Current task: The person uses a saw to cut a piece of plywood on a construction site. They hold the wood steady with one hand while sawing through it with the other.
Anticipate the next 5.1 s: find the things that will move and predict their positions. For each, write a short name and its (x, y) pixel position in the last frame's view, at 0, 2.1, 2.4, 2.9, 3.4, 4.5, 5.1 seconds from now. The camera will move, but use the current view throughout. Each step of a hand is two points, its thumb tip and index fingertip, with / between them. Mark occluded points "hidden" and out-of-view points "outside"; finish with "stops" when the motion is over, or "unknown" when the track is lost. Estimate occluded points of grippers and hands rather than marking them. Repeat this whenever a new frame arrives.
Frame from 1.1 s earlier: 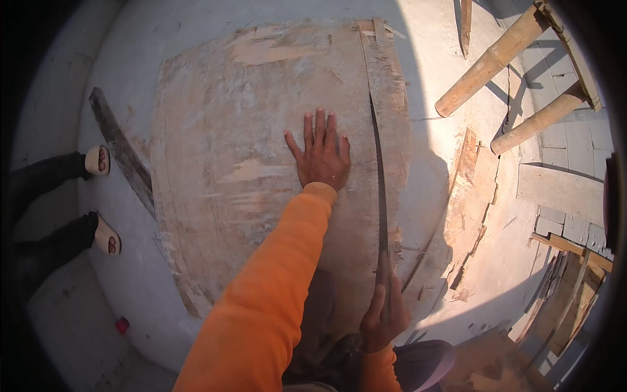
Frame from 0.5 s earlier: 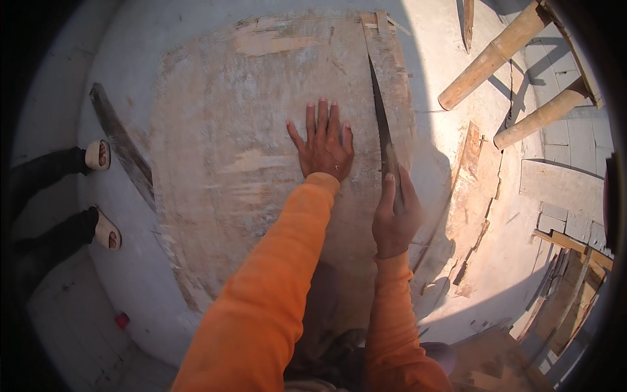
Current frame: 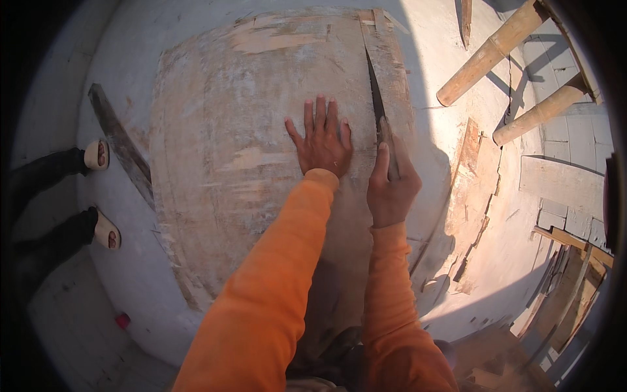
hand saw with wooden handle: (377, 103) (386, 224) (375, 148) (380, 208) (380, 224) (380, 150) (374, 146)
right hand: (384, 157)/(394, 143) (389, 278)/(402, 262) (383, 210)/(395, 193) (383, 272)/(397, 257) (382, 282)/(397, 266) (384, 202)/(396, 187) (378, 199)/(390, 185)

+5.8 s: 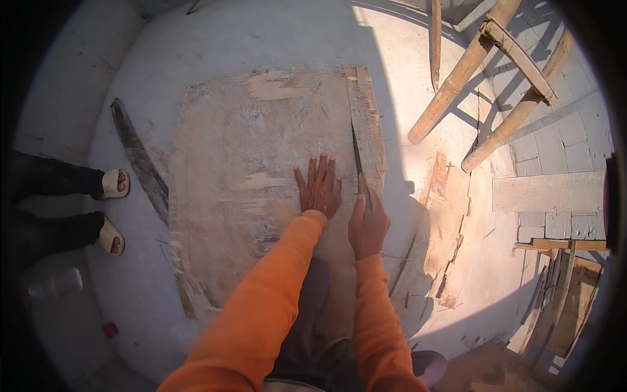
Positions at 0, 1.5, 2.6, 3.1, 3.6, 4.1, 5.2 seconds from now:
hand saw with wooden handle: (358, 162) (363, 217) (361, 178) (357, 195) (359, 217) (360, 237) (359, 218)
right hand: (360, 197)/(370, 187) (367, 266)/(376, 254) (369, 214)/(378, 203) (365, 235)/(373, 223) (364, 266)/(374, 253) (363, 287)/(372, 274) (363, 267)/(371, 255)

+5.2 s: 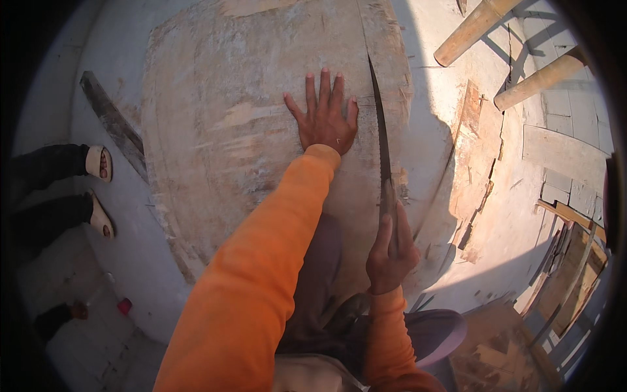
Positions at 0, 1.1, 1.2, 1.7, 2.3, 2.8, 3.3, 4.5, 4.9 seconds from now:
hand saw with wooden handle: (384, 155) (382, 113) (383, 179) (388, 202) (390, 187) (388, 170) (388, 136) (386, 215) (383, 185)
right hand: (388, 221)/(399, 205) (389, 175)/(401, 159) (387, 246)/(400, 228) (389, 271)/(403, 255) (391, 257)/(404, 241) (389, 235)/(403, 217) (396, 197)/(407, 180) (386, 283)/(399, 268) (387, 255)/(400, 238)

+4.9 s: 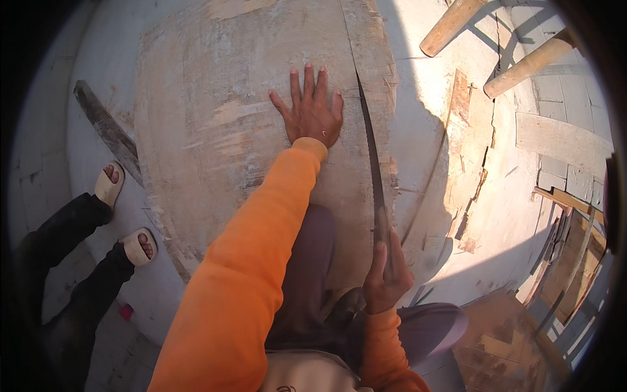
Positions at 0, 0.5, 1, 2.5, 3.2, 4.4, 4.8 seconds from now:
hand saw with wooden handle: (375, 176) (378, 195) (381, 210) (381, 191) (372, 130) (381, 183) (386, 218)
right hand: (382, 246)/(394, 229) (383, 263)/(396, 246) (384, 271)/(397, 255) (384, 264)/(397, 246) (384, 184)/(394, 167) (387, 246)/(398, 229) (388, 288)/(400, 273)

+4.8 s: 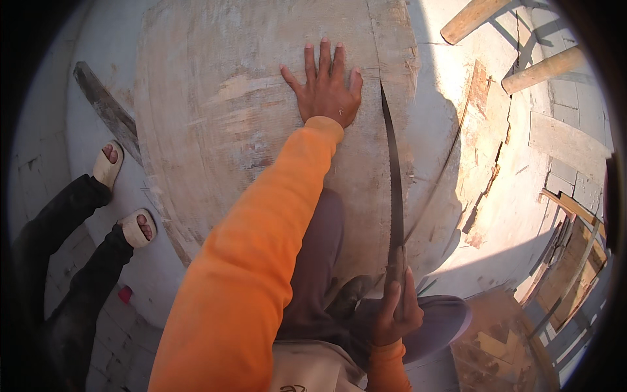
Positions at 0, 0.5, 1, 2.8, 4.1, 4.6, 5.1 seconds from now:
hand saw with wooden handle: (397, 206) (393, 189) (392, 163) (388, 130) (389, 157) (387, 171) (387, 201)
right hand: (396, 280)/(409, 264) (393, 260)/(407, 243) (396, 231)/(408, 214) (387, 178)/(400, 158) (394, 224)/(403, 209) (394, 237)/(405, 222) (389, 266)/(400, 251)

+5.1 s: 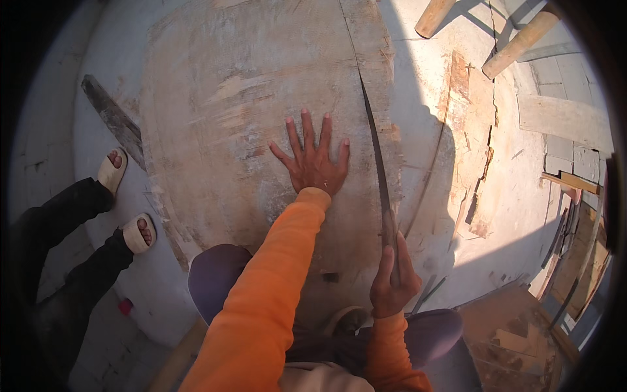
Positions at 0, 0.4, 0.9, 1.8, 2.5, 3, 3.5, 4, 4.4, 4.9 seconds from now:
hand saw with wooden handle: (382, 181) (383, 141) (380, 160) (382, 139) (385, 231) (386, 229) (390, 213) (388, 208) (386, 242) (387, 240)
right hand: (391, 249)/(401, 233) (390, 212)/(401, 195) (388, 227)/(400, 210) (387, 209)/(399, 192) (386, 292)/(397, 276) (389, 286)/(402, 272) (390, 269)/(403, 253) (389, 265)/(401, 249) (387, 299)/(400, 284) (387, 292)/(400, 277)

